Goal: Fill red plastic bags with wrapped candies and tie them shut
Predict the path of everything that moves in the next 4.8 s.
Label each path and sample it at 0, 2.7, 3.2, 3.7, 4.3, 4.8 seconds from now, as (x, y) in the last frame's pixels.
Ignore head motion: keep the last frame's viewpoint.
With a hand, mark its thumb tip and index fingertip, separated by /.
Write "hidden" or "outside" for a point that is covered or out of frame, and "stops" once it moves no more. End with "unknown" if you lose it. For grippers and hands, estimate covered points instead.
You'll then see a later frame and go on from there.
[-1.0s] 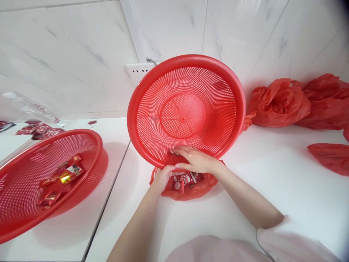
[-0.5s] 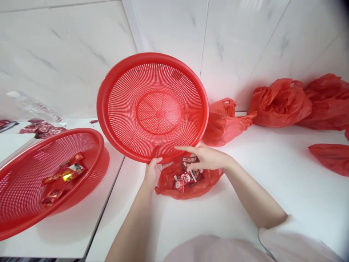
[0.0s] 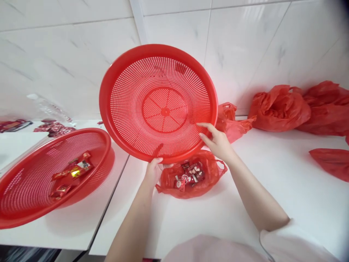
red plastic colander: (159, 104) (33, 199) stops
red plastic bag: (190, 176) (190, 176) (188, 181) hidden (191, 189) (189, 179)
right hand: (202, 135)/(198, 126) (116, 177)/(113, 165) (221, 164)/(213, 154) (225, 131)/(222, 122) (199, 142)/(193, 138) (199, 142)/(197, 144)

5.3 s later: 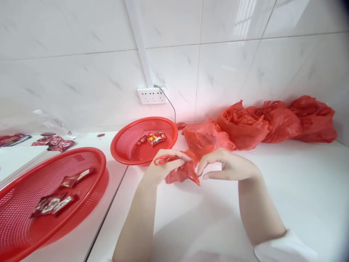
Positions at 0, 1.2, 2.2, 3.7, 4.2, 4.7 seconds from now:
red plastic bag: (183, 170) (187, 175) (198, 165) hidden (302, 173) (302, 173)
left hand: (185, 158)/(190, 156) (183, 153)/(184, 152) (159, 151)/(166, 152) (162, 151)/(160, 156) (161, 150)/(158, 156) (188, 160)/(185, 165)
right hand: (205, 177)/(200, 176) (190, 149)/(185, 142) (258, 116)/(239, 123) unknown

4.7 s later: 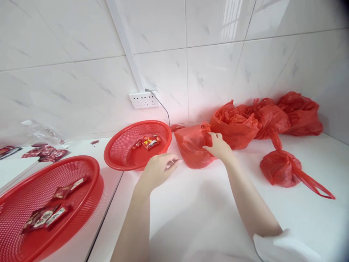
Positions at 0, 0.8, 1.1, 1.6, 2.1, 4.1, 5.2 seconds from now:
red plastic bag: (195, 145) hidden (151, 137) (159, 158) (190, 150) (185, 179) (188, 186)
left hand: (179, 162)/(177, 167) (174, 151)/(181, 140) (143, 141)/(142, 135) (155, 145)/(160, 142) (178, 160)/(168, 154) (175, 177)/(187, 165) (174, 197)/(183, 183)
right hand: (205, 146)/(210, 133) (194, 161)/(192, 157) (184, 169)/(177, 170) (181, 162)/(174, 149) unknown

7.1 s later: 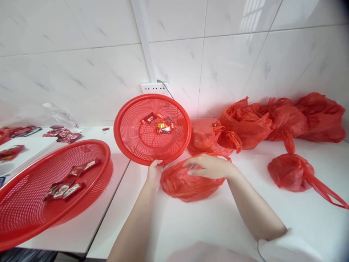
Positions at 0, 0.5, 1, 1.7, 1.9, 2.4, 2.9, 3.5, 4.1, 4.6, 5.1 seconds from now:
red plastic colander: (153, 130) (164, 121) (169, 123) (164, 123) (170, 123) (163, 121) (160, 120) (187, 122) (172, 121) (185, 122) (179, 121)
small orange-red candy: hidden hidden hidden (189, 143) (191, 143) (188, 157) hidden hidden hidden hidden hidden
pink and white wrapped candy: hidden hidden (185, 135) (185, 135) (185, 135) (185, 135) (185, 135) (197, 139) (190, 161) (200, 185) (200, 185)
small red wrapped candy: hidden hidden hidden hidden hidden hidden hidden (179, 154) (179, 154) (180, 155) (183, 179)
left hand: (162, 161)/(166, 157) (172, 167)/(180, 162) (174, 168)/(180, 163) (172, 165)/(178, 162) (175, 167)/(180, 166) (172, 165)/(176, 162) (172, 165)/(176, 162) (181, 171)/(183, 164) (175, 166)/(177, 160) (178, 169)/(179, 161) (176, 167)/(177, 160)
right hand: (191, 173)/(184, 170) (186, 152)/(185, 143) (183, 163)/(183, 155) (189, 156)/(188, 158) (188, 155)/(188, 145) (192, 160)/(194, 163) (189, 160)/(189, 162) (196, 149)/(196, 140) (193, 161)/(190, 165) (184, 163)/(177, 156) (187, 157)/(185, 153)

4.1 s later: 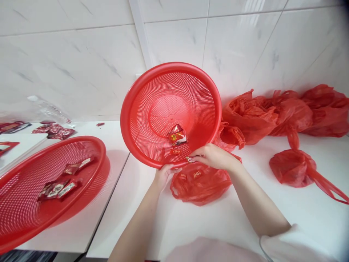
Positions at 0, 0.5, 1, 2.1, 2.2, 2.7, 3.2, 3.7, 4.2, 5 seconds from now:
red plastic colander: (171, 116) (185, 117) (178, 115) (185, 118) (181, 116) (179, 117) (177, 117) (178, 117) (178, 117) (181, 118)
red and gold candy packet: (177, 136) (177, 136) (177, 136) (195, 146) (198, 142) (201, 143) (205, 136) (211, 131) (210, 135) (206, 175)
pink and white wrapped candy: (191, 159) (201, 183) (201, 183) hidden hidden hidden hidden hidden hidden hidden
small red wrapped candy: (177, 151) (180, 153) (183, 177) stops
right hand: (193, 159)/(190, 162) (183, 160)/(176, 153) (187, 154)/(184, 150) (192, 148)/(196, 149) (192, 141)/(202, 150) (199, 132)/(210, 146) (201, 133)/(202, 140) (205, 129)/(203, 133) (198, 142)/(200, 138) (195, 148)/(190, 143)

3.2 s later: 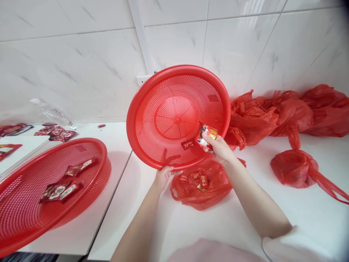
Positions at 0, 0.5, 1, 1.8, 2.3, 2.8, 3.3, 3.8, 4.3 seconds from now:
red plastic colander: (178, 118) (179, 119) (179, 118) (182, 119) (172, 118) (172, 118) (171, 118) (171, 119) (172, 112)
red and gold candy packet: (207, 137) (212, 132) (211, 136) (207, 176) stops
dark red wrapped candy: (188, 144) (188, 144) (188, 144) (191, 146) (189, 151) (194, 147) (192, 149) (193, 176) (193, 176)
left hand: (174, 166)/(175, 159) (174, 166)/(175, 158) (174, 166)/(177, 160) (176, 167)/(179, 161) (173, 165)/(177, 157) (173, 165)/(177, 159) (172, 164)/(175, 157) (173, 164)/(177, 158) (161, 161)/(167, 156)
right hand: (202, 134)/(203, 141) (206, 130)/(204, 134) (199, 143)/(201, 139) (196, 149)/(191, 144) (190, 150)/(191, 155) (195, 145)/(200, 149) (193, 147)/(197, 151) (195, 159)/(195, 159) (220, 126)/(218, 127)

